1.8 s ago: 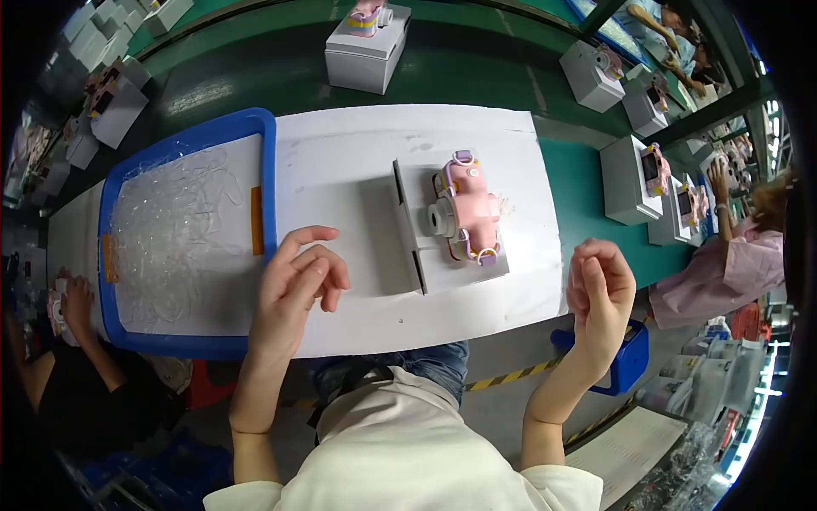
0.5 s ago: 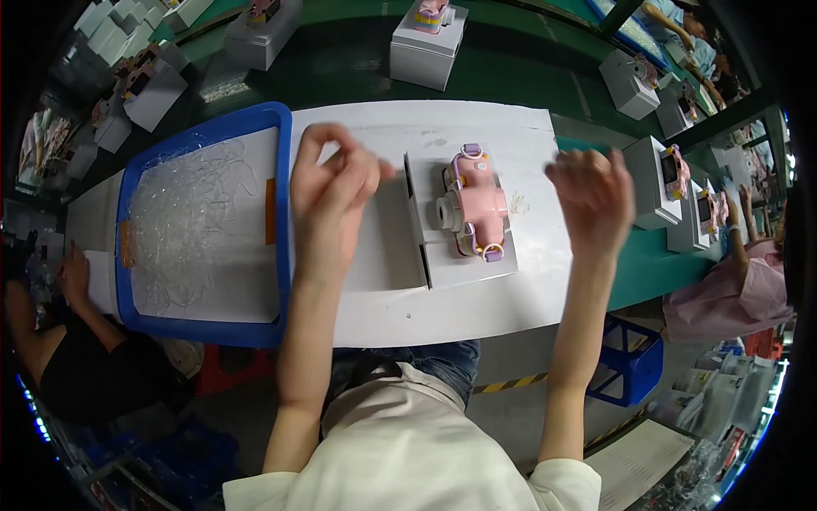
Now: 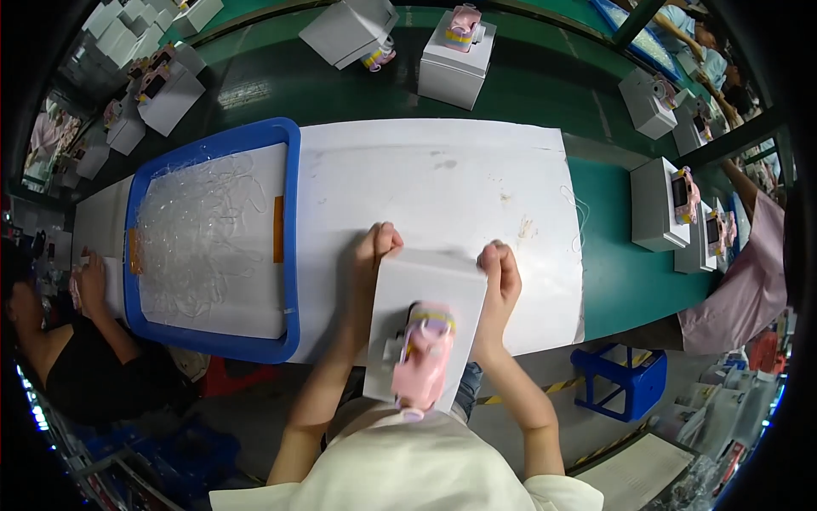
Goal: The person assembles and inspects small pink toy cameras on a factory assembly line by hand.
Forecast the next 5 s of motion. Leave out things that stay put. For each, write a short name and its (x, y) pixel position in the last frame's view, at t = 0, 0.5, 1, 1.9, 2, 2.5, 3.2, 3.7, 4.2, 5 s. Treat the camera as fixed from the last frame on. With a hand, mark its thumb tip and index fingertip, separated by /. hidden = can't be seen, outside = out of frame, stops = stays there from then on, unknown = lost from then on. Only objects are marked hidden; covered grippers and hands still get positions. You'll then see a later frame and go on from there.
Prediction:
white box with pink toy camera: (424, 332) (420, 377) (424, 371) (415, 341) (415, 335) (415, 313) (417, 293) (416, 299) (422, 305) (429, 311)
clear elastic band: hidden hidden hidden hidden hidden hidden (431, 294) (408, 299) (394, 299) (400, 295)
left hand: (392, 238)/(397, 250) (365, 314)/(369, 313) (396, 383)/(377, 314) (384, 358)/(375, 303) (383, 343)/(376, 296) (391, 270)/(376, 260) (438, 330)/(401, 297) (441, 348)/(391, 304) (367, 264)/(358, 310) (376, 246)/(378, 254)
right hand: (489, 249)/(481, 271) (475, 307)/(463, 336) (483, 305)/(475, 338) (445, 420)/(469, 380) (443, 409)/(468, 360) (432, 354)/(465, 301) (432, 333)/(453, 315) (432, 332)/(464, 324) (464, 303)/(480, 321) (481, 266)/(471, 295)

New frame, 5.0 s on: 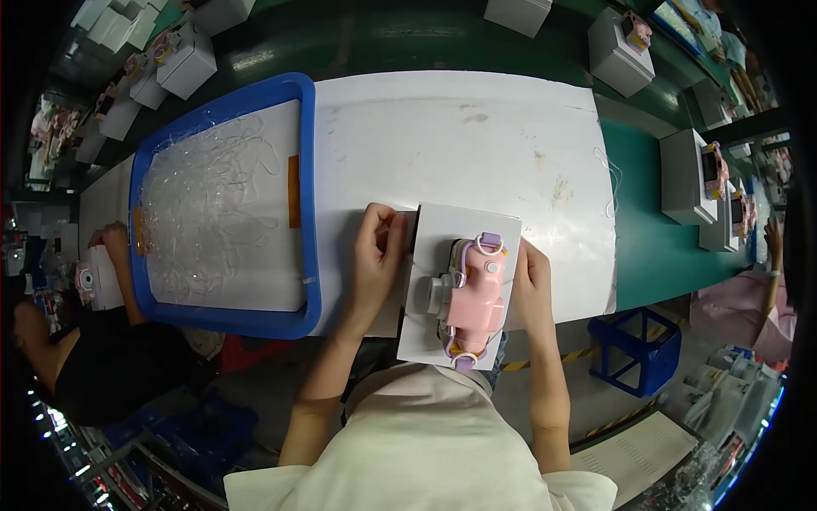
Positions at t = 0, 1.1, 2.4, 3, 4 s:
white box with pink toy camera: (460, 287) (508, 246) outside stops
white box with pink toy camera: (620, 54) (620, 54) (663, 71) (586, 249) (292, 308)
left hand: (401, 216)/(402, 224) (410, 296)/(407, 241) (418, 269)/(402, 229) (359, 239)/(388, 211) (330, 310)/(320, 256)
right hand: (514, 238)/(502, 268) (450, 354)/(529, 276) (652, 75)/(682, 90) (570, 306)/(594, 201) (608, 192)/(611, 193)

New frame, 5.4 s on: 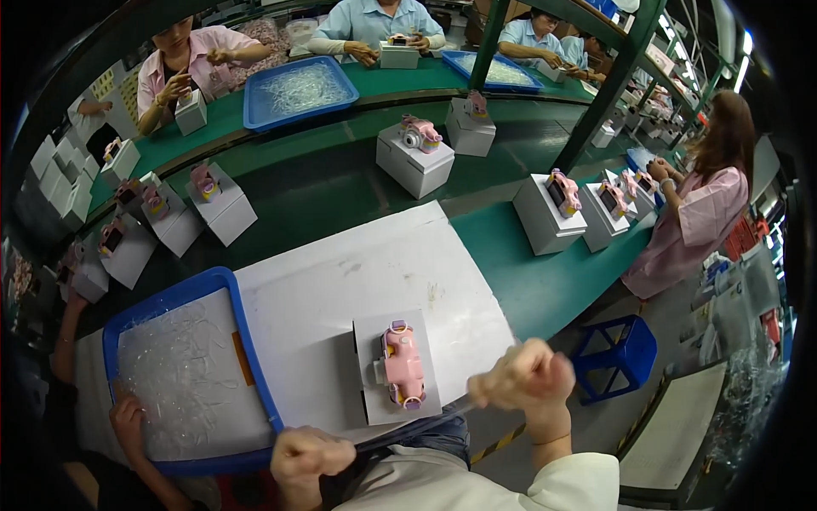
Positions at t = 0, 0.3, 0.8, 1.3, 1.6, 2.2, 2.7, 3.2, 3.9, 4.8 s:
white box with pink toy camera: (396, 367) (396, 367) (396, 367) (333, 454) (315, 459) (283, 443) (288, 453) (277, 450) (244, 449) (236, 444)
left hand: (316, 463)/(305, 473) (281, 344)/(273, 364) (318, 308)/(316, 331) (310, 399)/(302, 385) (274, 406)/(276, 394) (239, 411)/(262, 399) (252, 397)/(257, 386) (255, 401)/(248, 399) (272, 461)/(244, 417) (263, 461)/(244, 433)
right hand: (543, 355)/(548, 392) (495, 273)/(495, 316) (395, 274)/(407, 300) (357, 370)/(358, 395) (341, 404)/(352, 417) (305, 416)/(316, 411) (318, 418)/(332, 415) (303, 412)/(318, 408) (277, 467)/(295, 433) (275, 462)/(284, 444)

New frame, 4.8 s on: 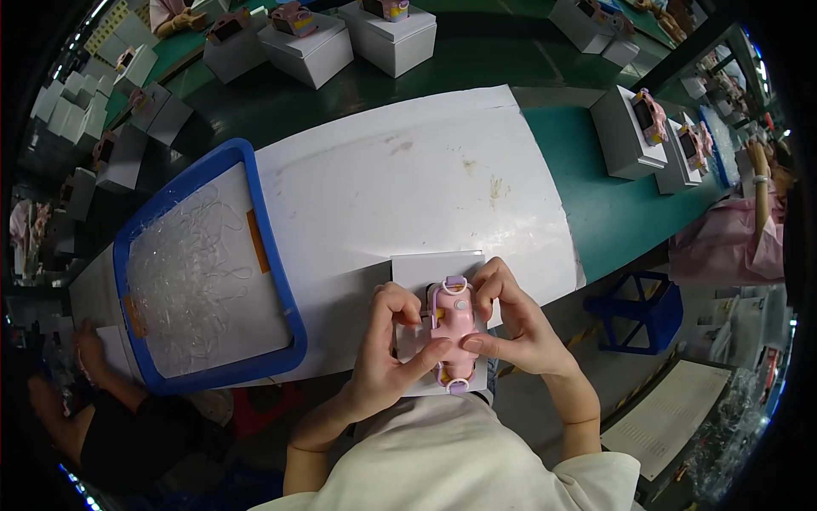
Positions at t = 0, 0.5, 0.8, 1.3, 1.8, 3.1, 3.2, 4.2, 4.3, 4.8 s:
white box with pink toy camera: (440, 323) (442, 330) (439, 329) (413, 353) (407, 343) (573, 40) (563, 42) (540, 17) stops
white box with pink toy camera: (389, 34) (389, 34) (389, 34) (389, 34) (389, 34) (389, 34) (389, 34) (477, 144) (422, 272) (342, 316)
clear elastic band: (431, 318) (421, 332) (474, 321) (474, 378) hidden hidden hidden hidden hidden hidden
left hand: (443, 349)/(417, 315) (417, 340)/(393, 333) (390, 313)/(389, 308) (386, 336)/(384, 304) (384, 280)/(374, 256) (378, 281)/(356, 249) (377, 279)/(355, 247) (338, 283)/(334, 253) (311, 287)/(323, 255) (315, 369)/(318, 334)
right hand: (464, 345)/(479, 318) (470, 345)/(497, 338) (473, 286)/(484, 311) (488, 266)/(480, 297) (459, 250)/(442, 241) (559, 49)/(605, 42) (555, 43)/(600, 37) (526, 213)/(541, 106) (484, 307)/(466, 204) (408, 286)/(384, 229)

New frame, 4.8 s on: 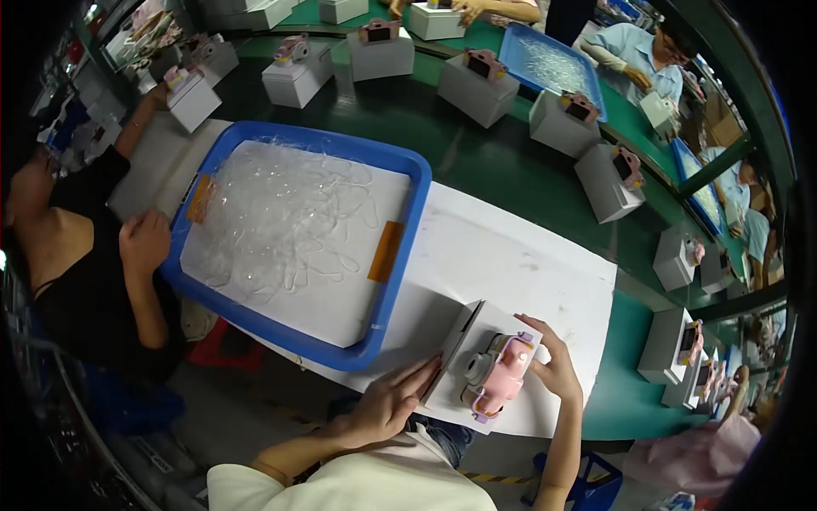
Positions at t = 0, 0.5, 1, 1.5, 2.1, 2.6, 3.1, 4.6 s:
white box with pink toy camera: (483, 367) (452, 360) (452, 360) (452, 360) (452, 360) (452, 360) (452, 360) (447, 435)
clear elastic band: hidden hidden (390, 332) hidden hidden hidden (498, 312) hidden
left hand: (417, 390)/(433, 364) (315, 266)/(319, 261) (361, 352)/(373, 344) (421, 472)/(430, 465) (443, 498)/(429, 498) (371, 313)/(346, 322) (462, 255)/(442, 280) (426, 396)/(420, 383)
right hand: (513, 369)/(520, 321) (551, 371)/(559, 346) (576, 421)/(579, 394) (424, 477)/(450, 464) (489, 499)/(497, 508) (605, 384)/(586, 415) (570, 298)/(558, 330) (495, 404)/(493, 410)

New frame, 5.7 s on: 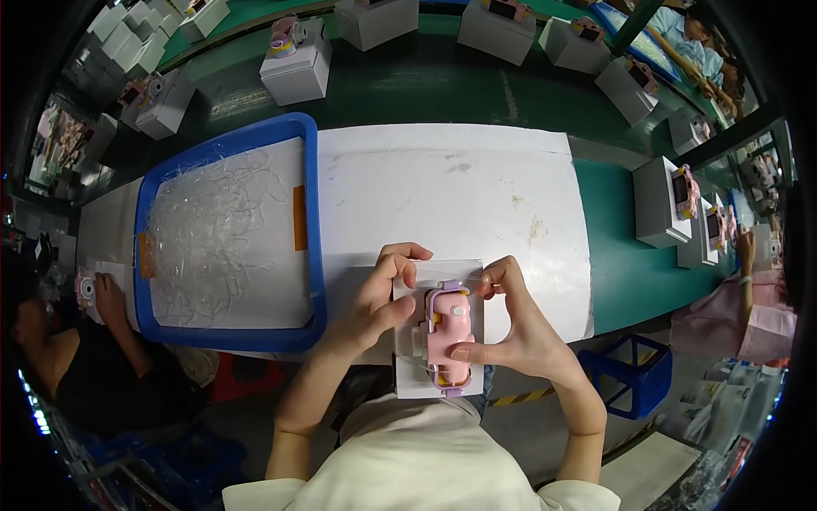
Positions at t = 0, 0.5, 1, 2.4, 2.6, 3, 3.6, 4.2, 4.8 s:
white box with pink toy camera: (440, 330) (453, 319) (446, 305) (441, 325) (438, 315) (444, 282) (444, 273) (442, 273) (475, 266)
clear elastic band: hidden (461, 312) (433, 308) hidden hidden (415, 278) (488, 270) (484, 287) hidden
left hand: (425, 305)/(403, 285) (475, 364)/(440, 317) (469, 348)/(412, 319) (373, 283)/(377, 259) (385, 264)/(387, 238) (395, 278)/(376, 243) (440, 326)/(392, 255) unknown
right hand: (452, 354)/(479, 295) (463, 359)/(488, 324) (458, 333)/(484, 325) (485, 267)/(472, 255) (477, 263)/(463, 250) (526, 292)/(507, 280) (469, 332)/(493, 272) (453, 330)/(487, 281) (452, 360)/(537, 294)

